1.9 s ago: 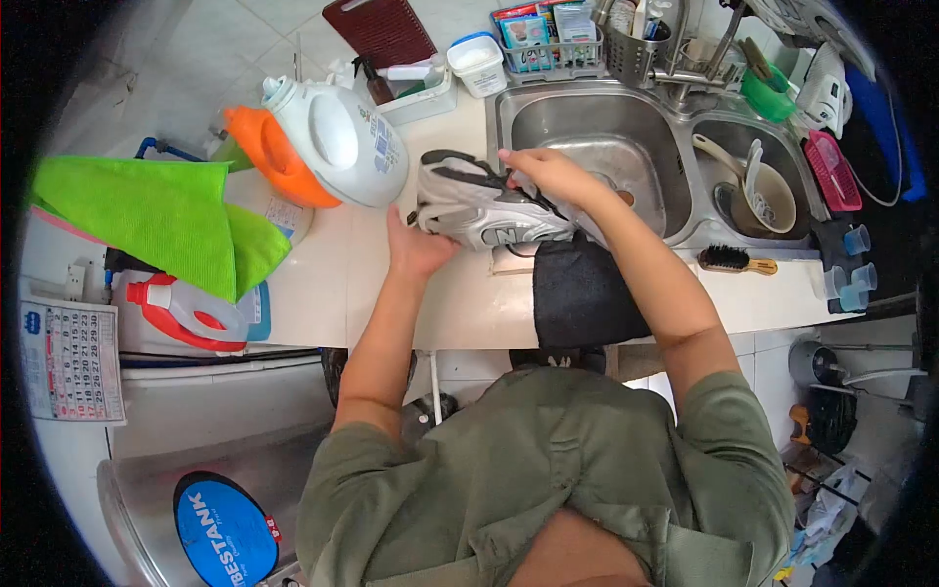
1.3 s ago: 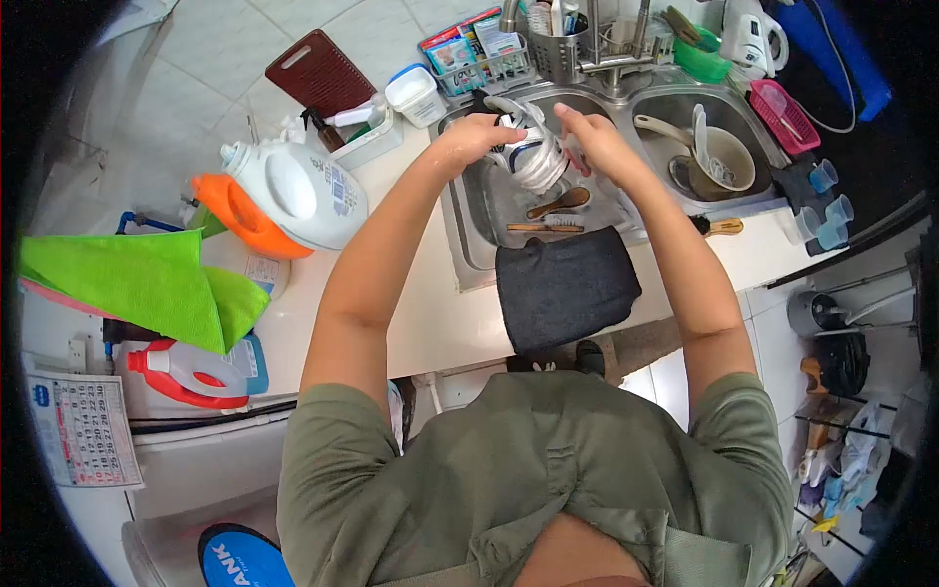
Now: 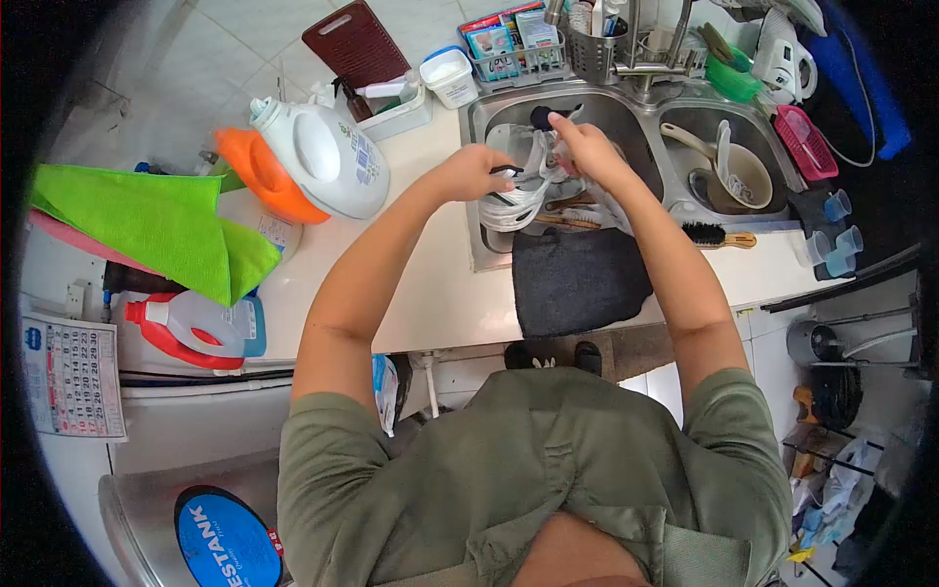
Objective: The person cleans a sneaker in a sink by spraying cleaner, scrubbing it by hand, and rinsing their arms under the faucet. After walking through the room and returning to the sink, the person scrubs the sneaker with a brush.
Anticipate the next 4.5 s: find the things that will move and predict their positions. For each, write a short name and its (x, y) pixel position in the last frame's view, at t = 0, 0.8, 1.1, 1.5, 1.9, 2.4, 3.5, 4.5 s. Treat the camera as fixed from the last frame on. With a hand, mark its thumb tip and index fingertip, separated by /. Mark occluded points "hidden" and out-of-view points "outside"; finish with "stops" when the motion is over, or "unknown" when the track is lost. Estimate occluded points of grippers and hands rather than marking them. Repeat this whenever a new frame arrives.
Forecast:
white and grey sneaker: (525, 176) (519, 159) (507, 152) (500, 150) (502, 145) (493, 138) (513, 167) (476, 141)
clear plastic spray bottle: (602, 198) (612, 190) (594, 199) (584, 207) (579, 205) (581, 215) (614, 183) (566, 212)
left hand: (509, 186)/(511, 172) (483, 173)/(488, 158) (474, 160)/(480, 148) (470, 153)/(478, 140) (471, 143)/(478, 136) (469, 124)/(474, 123) (473, 202)/(476, 187) (469, 190)/(466, 186)
right hand: (554, 109)/(555, 150) (577, 78)/(574, 118) (549, 95)/(549, 138) (525, 110)/(533, 140) (521, 111)/(529, 145) (513, 131)/(529, 170) (583, 77)/(581, 116) (500, 122)/(514, 162)

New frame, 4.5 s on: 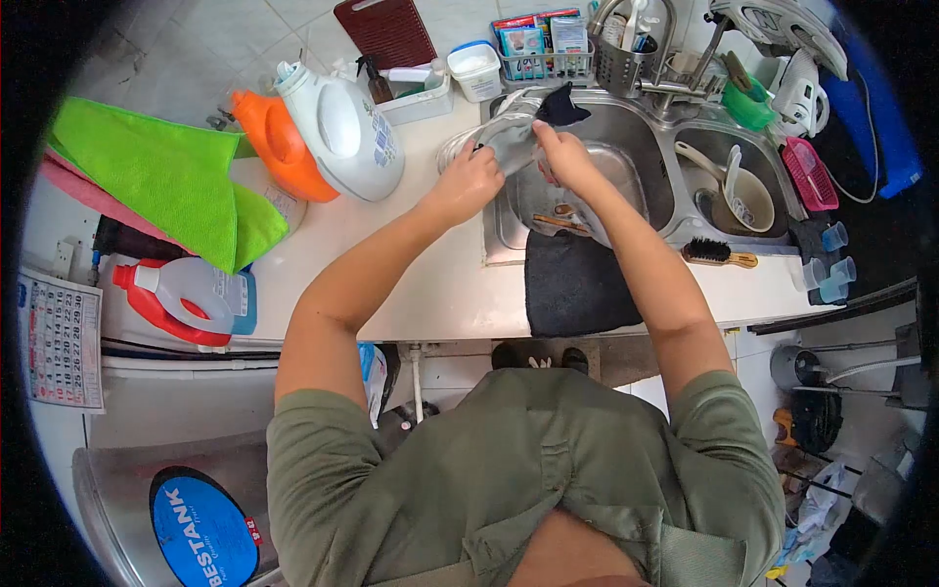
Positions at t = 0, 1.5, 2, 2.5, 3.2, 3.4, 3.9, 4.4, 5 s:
white and grey sneaker: (506, 135) (496, 158) (498, 159) (498, 158) (484, 160) (486, 147) (505, 139) (490, 118) (476, 98)
clear plastic spray bottle: (587, 214) (568, 186) (578, 184) (578, 187) (562, 177) (569, 186) (561, 206) (569, 201) (544, 205)
left hand: (493, 182)/(491, 178) (476, 150)/(480, 131) (471, 150)/(474, 132) (472, 148)/(474, 130) (459, 167)/(459, 148) (457, 168)/(452, 149) (493, 169)/(477, 147) (487, 152)/(459, 132) (482, 123)/(441, 107)
right hand: (534, 119)/(541, 160) (521, 82)/(524, 127) (540, 86)/(543, 120) (536, 88)/(537, 125) (495, 91)/(502, 124) (521, 94)/(524, 122) (499, 143)/(514, 170) (522, 121)/(523, 148) (524, 103)/(516, 147)

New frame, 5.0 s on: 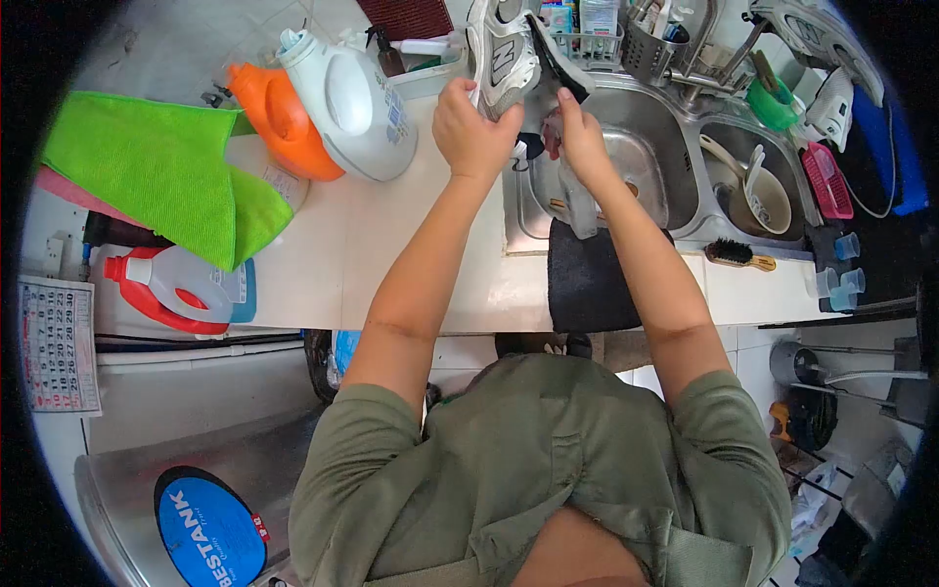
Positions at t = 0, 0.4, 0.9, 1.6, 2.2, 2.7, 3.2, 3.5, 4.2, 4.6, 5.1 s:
white and grey sneaker: (509, 76) (499, 73) (498, 74) (499, 71) (508, 79) (486, 138) (501, 147) (510, 151) (518, 140) (518, 139) (522, 122)
clear plastic spray bottle: (577, 197) (581, 194) (582, 192) (579, 194) (587, 177) (579, 196) (584, 109) (588, 111) (636, 181) (635, 179) (601, 206)
left hand: (515, 104)/(469, 83) (506, 96)/(458, 82) (503, 93)/(458, 74) (507, 86)/(457, 66) (515, 87)/(462, 73) (482, 92)/(471, 103) (502, 106)/(488, 123) (515, 112)/(502, 123) (516, 108)/(502, 118) (517, 106)/(504, 117) (507, 124)/(496, 113)
right hand: (562, 86)/(548, 132) (563, 81)/(548, 128) (553, 75)/(547, 117) (551, 74)/(542, 124) (552, 51)/(548, 102) (593, 90)/(574, 123) (569, 119)/(568, 113) (555, 116)/(570, 115) (567, 83)/(583, 115) (563, 82)/(582, 115) (552, 88)/(563, 130)

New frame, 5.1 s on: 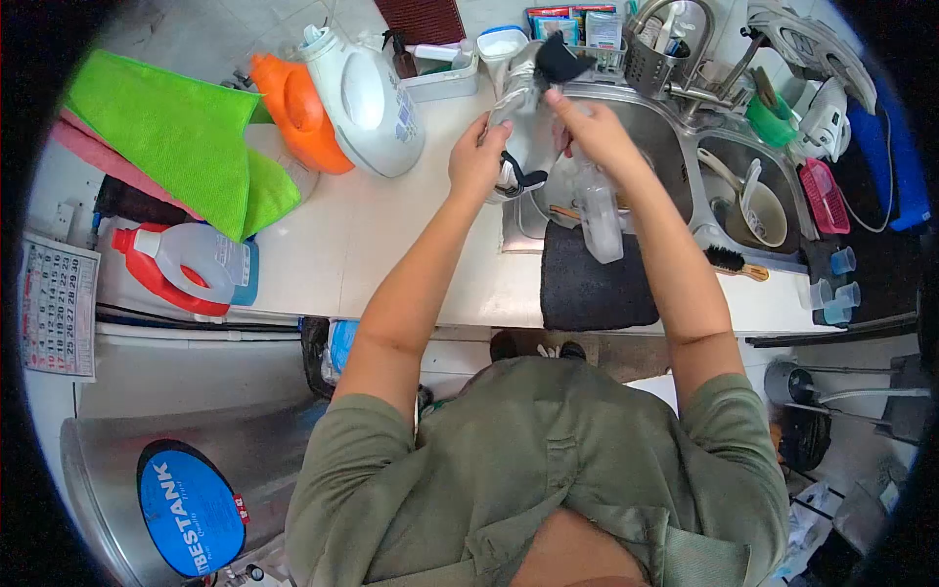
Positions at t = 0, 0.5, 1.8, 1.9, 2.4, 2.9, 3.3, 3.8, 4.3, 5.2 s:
white and grey sneaker: (522, 125) (520, 107) (451, 173) (451, 169) (454, 168) (462, 142) (482, 133) (486, 135) (483, 135) (475, 125)
clear plastic spray bottle: (596, 208) (587, 216) (422, 89) stops
left hand: (508, 125)/(500, 115) (505, 119)/(487, 104) (425, 149)/(446, 162) (423, 152)/(445, 163) (422, 153)/(443, 164) (442, 134)/(449, 135) (474, 157)/(457, 132) (472, 164)/(460, 136) (465, 155)/(455, 134) (464, 155)/(451, 129)
right hand: (550, 91)/(559, 132) (535, 107)/(550, 145) (395, 25)/(400, 36) (444, 6)/(453, 19) (485, 33)/(491, 44) (534, 109)/(510, 96) (514, 187)/(494, 167) (510, 210)/(490, 183) (510, 207)/(484, 180) (486, 42)/(494, 45)

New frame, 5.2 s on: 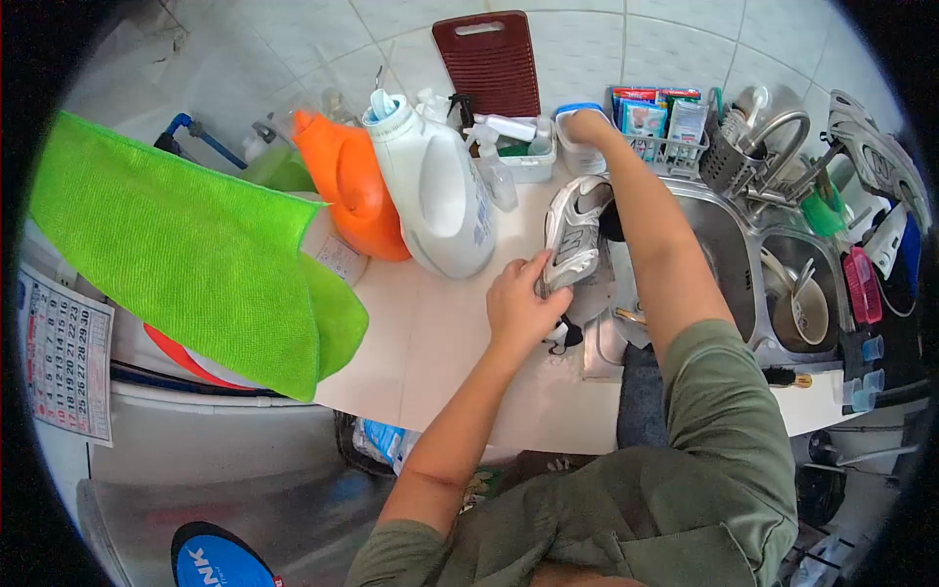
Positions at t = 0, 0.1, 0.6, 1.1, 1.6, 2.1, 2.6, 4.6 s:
white and grey sneaker: (577, 252) (578, 251) (559, 269) (573, 254) (561, 269) (550, 286) (557, 289) (585, 309)
left hand: (563, 289)/(547, 252) (563, 287)/(545, 251) (548, 258)/(530, 245) (548, 259)/(536, 242) (538, 258)/(533, 252) (521, 273)/(530, 284) (524, 256)/(533, 267) (546, 260)/(570, 247)
right hand: (568, 124)/(574, 126) (582, 92)/(564, 99) (589, 258)/(571, 244) (537, 280)/(544, 277) (590, 157)/(585, 162) (566, 92)/(577, 99) (603, 284)/(572, 286) (506, 244)/(552, 229)

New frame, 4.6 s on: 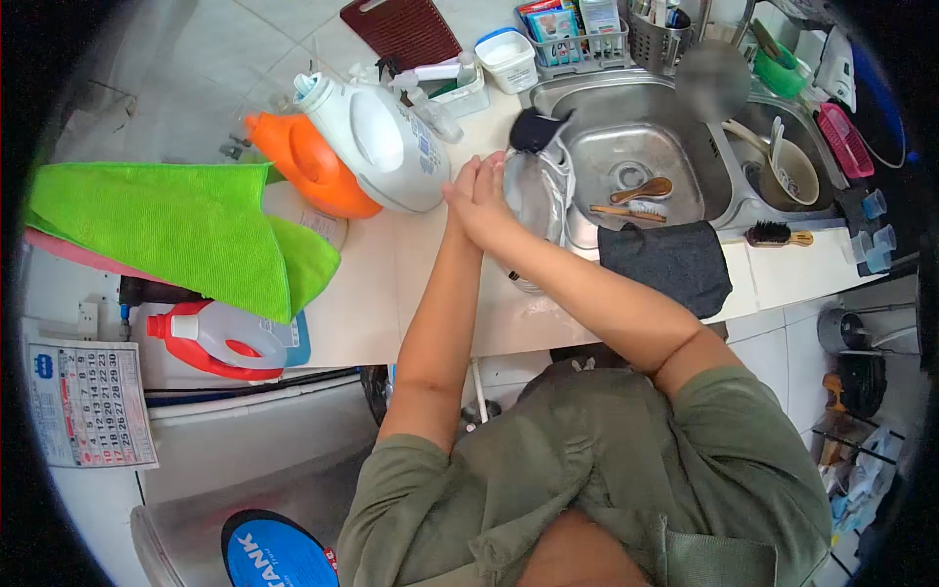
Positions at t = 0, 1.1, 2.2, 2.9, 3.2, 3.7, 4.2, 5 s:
white and grey sneaker: (536, 198) (518, 187) (533, 194) (523, 194) (544, 168) (531, 192) (532, 166) (522, 168)
left hand: (482, 162)/(504, 146) (486, 172)/(488, 164) (486, 163)/(500, 156) (496, 135)/(493, 133) (468, 133)/(502, 140) (493, 127)/(512, 125) (473, 130)/(504, 122) (475, 127)/(503, 118)
right hand: (456, 167)/(494, 143) (487, 13)/(485, 34) (480, 162)/(491, 177) (565, 82)/(567, 85) (492, 165)/(492, 158) (497, 135)/(511, 125) (511, 193)/(504, 177) (491, 17)/(495, 34)

